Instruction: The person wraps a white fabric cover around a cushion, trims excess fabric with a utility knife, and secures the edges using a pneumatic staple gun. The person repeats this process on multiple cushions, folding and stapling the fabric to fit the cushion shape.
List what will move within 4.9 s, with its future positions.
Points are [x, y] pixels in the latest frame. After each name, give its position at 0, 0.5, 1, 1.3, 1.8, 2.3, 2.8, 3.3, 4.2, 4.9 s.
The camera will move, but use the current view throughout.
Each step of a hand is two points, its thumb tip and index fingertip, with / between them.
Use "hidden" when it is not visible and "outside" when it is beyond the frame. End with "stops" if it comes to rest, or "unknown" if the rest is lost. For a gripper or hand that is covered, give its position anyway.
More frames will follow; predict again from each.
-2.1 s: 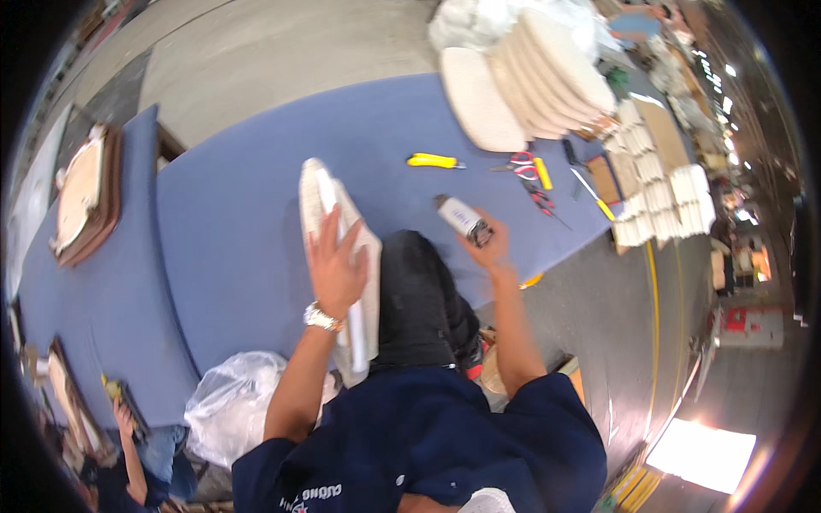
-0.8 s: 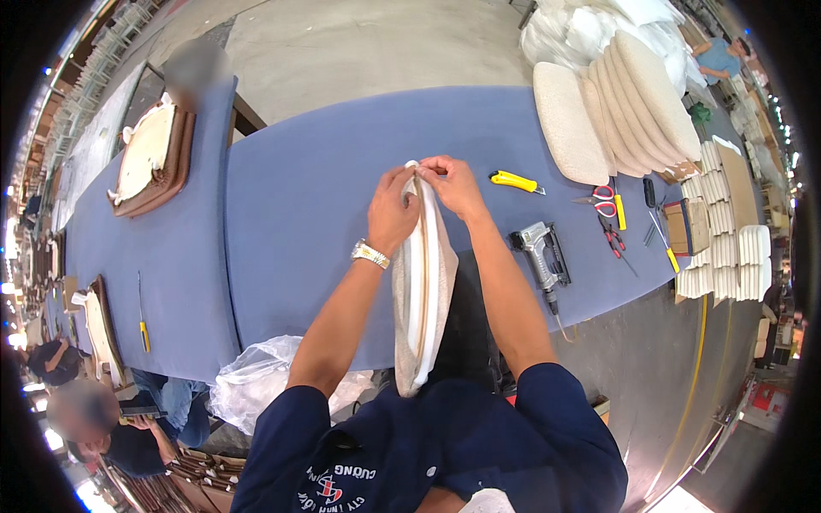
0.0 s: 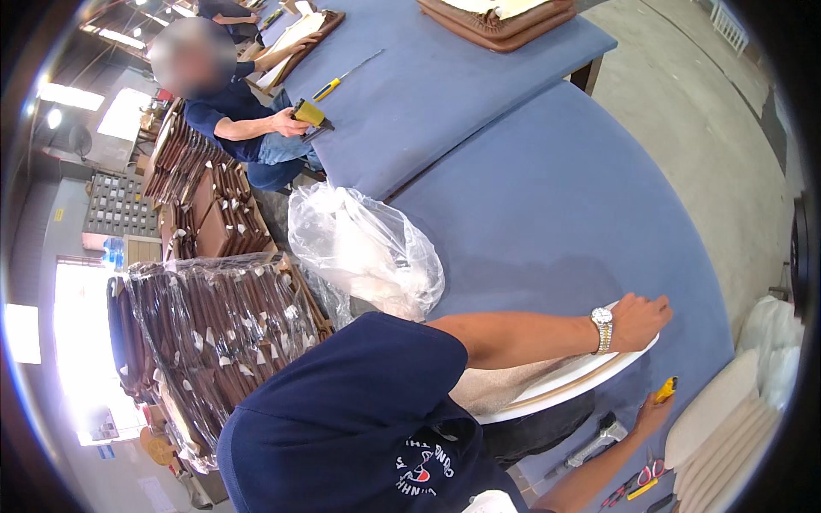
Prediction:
cushion with loose beige fabric cover: [545, 382] [547, 379] [565, 364] [568, 365] [573, 362] [579, 357] [556, 337] [543, 244] [549, 268] [518, 256]
yellow utility knife: [665, 392] [672, 406] [642, 392] [623, 374] [618, 369] [620, 381] [624, 348] stops
left hand: [653, 330]/[656, 323] [645, 330]/[650, 319] [639, 317]/[639, 313] [637, 316]/[637, 312] [630, 318]/[634, 317] [640, 304]/[634, 304] [642, 267]/[640, 288] [445, 186]/[497, 190] [466, 293]/[492, 300] [458, 330]/[453, 294]
right hand: [657, 397]/[669, 395] [684, 396]/[691, 389] [653, 369]/[668, 363] [635, 348]/[648, 342] [634, 346]/[645, 340] [624, 385]/[640, 380] [603, 336]/[595, 334] [552, 293]/[551, 268] [482, 333]/[496, 326] [459, 314]/[468, 313]

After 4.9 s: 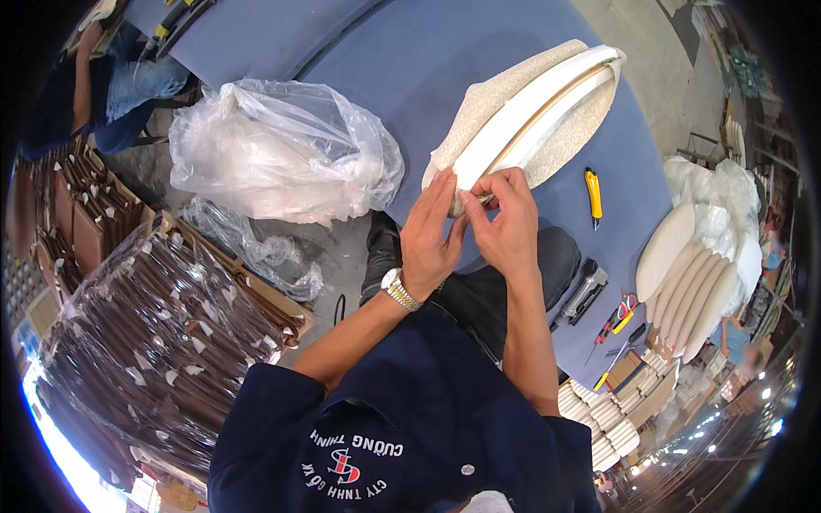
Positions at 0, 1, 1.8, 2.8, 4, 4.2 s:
cushion with loose beige fabric cover: [529, 118] [527, 122] [535, 155] [538, 93] [512, 66] [508, 65]
left hand: [457, 216]/[450, 174] [460, 222]/[455, 188] [473, 231]/[445, 170] [508, 171]/[492, 128] [411, 148]/[406, 109] [411, 150]/[412, 112]
right hand: [466, 197]/[477, 193] [477, 197]/[485, 196] [548, 236]/[551, 235] [536, 137]/[538, 145] [425, 124]/[435, 127] [424, 127]/[433, 132]

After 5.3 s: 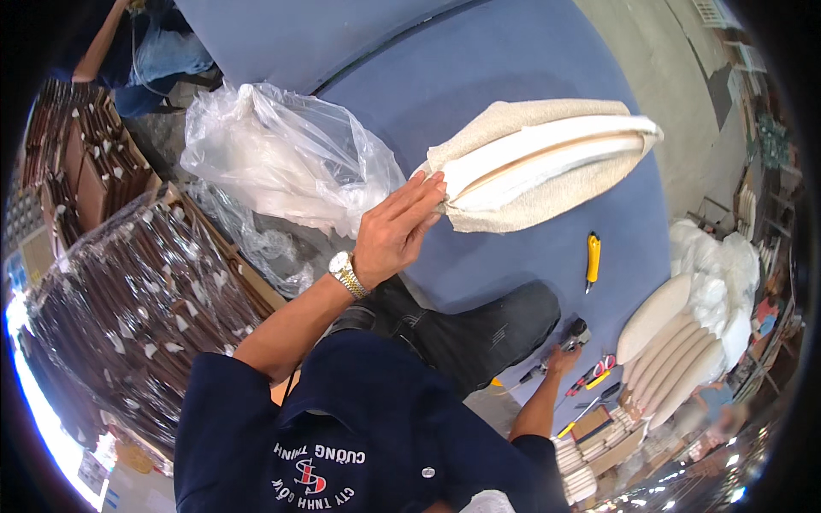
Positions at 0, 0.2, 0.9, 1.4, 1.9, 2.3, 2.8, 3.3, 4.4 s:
cushion with loose beige fabric cover: [539, 160] [532, 153] [533, 155] [533, 153] [527, 154] [524, 152] [530, 161] [537, 156] [536, 140]
silver pneumatic staple gun: [568, 342] [591, 335] [483, 255] [483, 255] [467, 264] [466, 263] [472, 258] [480, 263] [470, 244]
left hand: [430, 212]/[444, 183] [429, 212]/[441, 182] [431, 214]/[445, 181] [430, 213]/[443, 180] [427, 217]/[437, 183] [424, 220]/[429, 174] [426, 221]/[435, 179] [427, 212]/[440, 175] [413, 198]/[420, 158]
right hand: [559, 344]/[580, 342] [581, 339]/[588, 335] [469, 276]/[482, 236] [469, 276]/[480, 237] [444, 282]/[465, 239] [441, 279]/[460, 240] [456, 272]/[467, 248] [460, 279]/[475, 249] [461, 272]/[478, 233]

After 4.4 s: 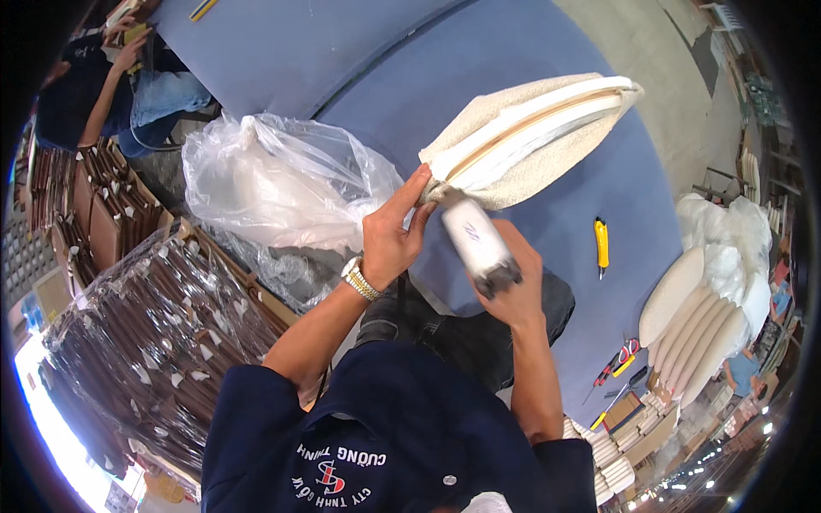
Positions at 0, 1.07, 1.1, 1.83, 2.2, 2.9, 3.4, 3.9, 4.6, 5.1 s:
cushion with loose beige fabric cover: [529, 137] [508, 238] [518, 244] [549, 222] [537, 194] [560, 209] [564, 218] [567, 223] [560, 219] [550, 211]
yellow utility knife: [602, 245] [601, 235] [599, 236] [630, 246] [626, 225] [659, 203] [658, 205] [655, 214] [655, 223] [620, 284]
silver pneumatic staple gun: [478, 242] [572, 344] stops
left hand: [421, 206]/[423, 167] [538, 121]/[563, 130] [549, 136]/[572, 146] [606, 161]/[623, 147] [597, 125]/[600, 111] [600, 141]/[596, 138] [605, 151]/[603, 150] [607, 152]/[604, 153] [601, 147]/[608, 142] [598, 135]/[597, 129]
right hand: [473, 269]/[484, 231] [577, 225]/[587, 217] [576, 227]/[586, 220] [604, 207]/[609, 218] [587, 196]/[603, 198] [621, 177]/[629, 172] [621, 180]/[631, 176] [620, 189]/[627, 186] [627, 189]/[634, 185] [604, 275]/[612, 279]

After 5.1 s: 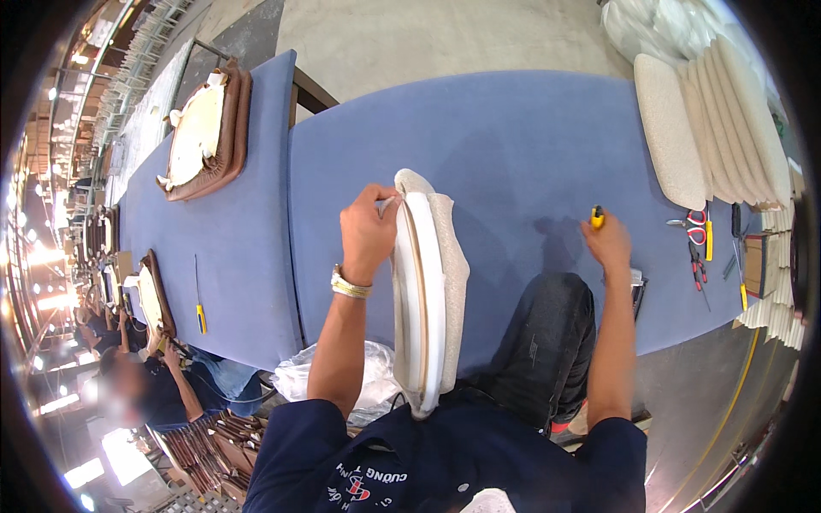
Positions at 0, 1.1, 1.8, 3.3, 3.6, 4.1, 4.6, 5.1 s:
cushion with loose beige fabric cover: [426, 292] [452, 290] [393, 292] [505, 328] [509, 303] [501, 333] [398, 401] [397, 402]
yellow utility knife: [598, 218] [589, 183] stops
left hand: [394, 201]/[391, 197] [445, 212]/[398, 179] [382, 284]/[358, 255] [518, 374]/[516, 342] [527, 324]/[540, 290] [508, 360]/[514, 326] [391, 404]/[374, 357] [377, 418]/[367, 360]
right hand: [585, 223]/[597, 213] [518, 288]/[521, 291] [654, 359]/[667, 348] [616, 245]/[575, 209] [609, 234]/[573, 200] [591, 258]/[560, 223] [410, 380]/[422, 335] [367, 399]/[403, 373]

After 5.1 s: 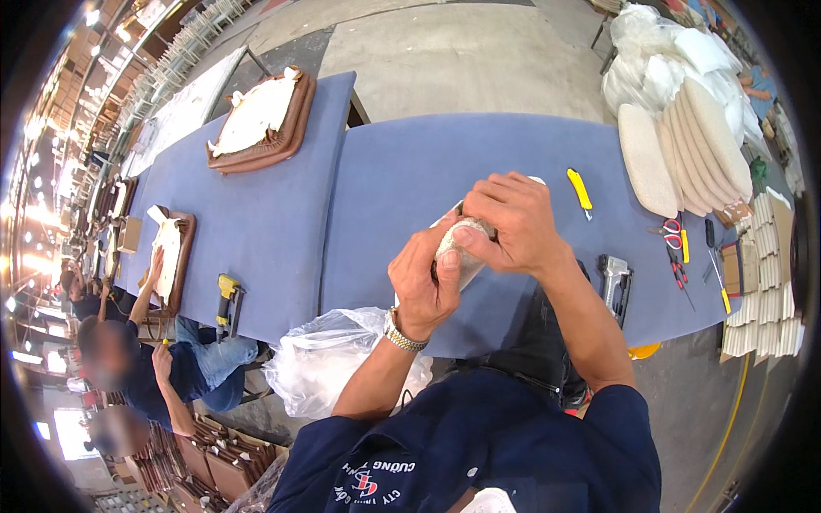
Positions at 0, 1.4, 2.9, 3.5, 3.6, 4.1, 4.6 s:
cushion with loose beige fabric cover: [468, 244] [454, 222] [523, 271] [523, 259] [521, 253] [527, 242] [522, 242]
left hand: [456, 248]/[446, 214] [468, 250]/[434, 191] [536, 238]/[521, 199] [542, 224]/[537, 184] [535, 221]/[533, 182] [529, 220]/[533, 190] [533, 218]/[535, 195]
right hand: [449, 232]/[475, 219] [452, 226]/[485, 160] [564, 204]/[562, 210] [556, 217]/[555, 230] [552, 215]/[551, 225] [560, 229]/[561, 229] [606, 292]/[622, 283]

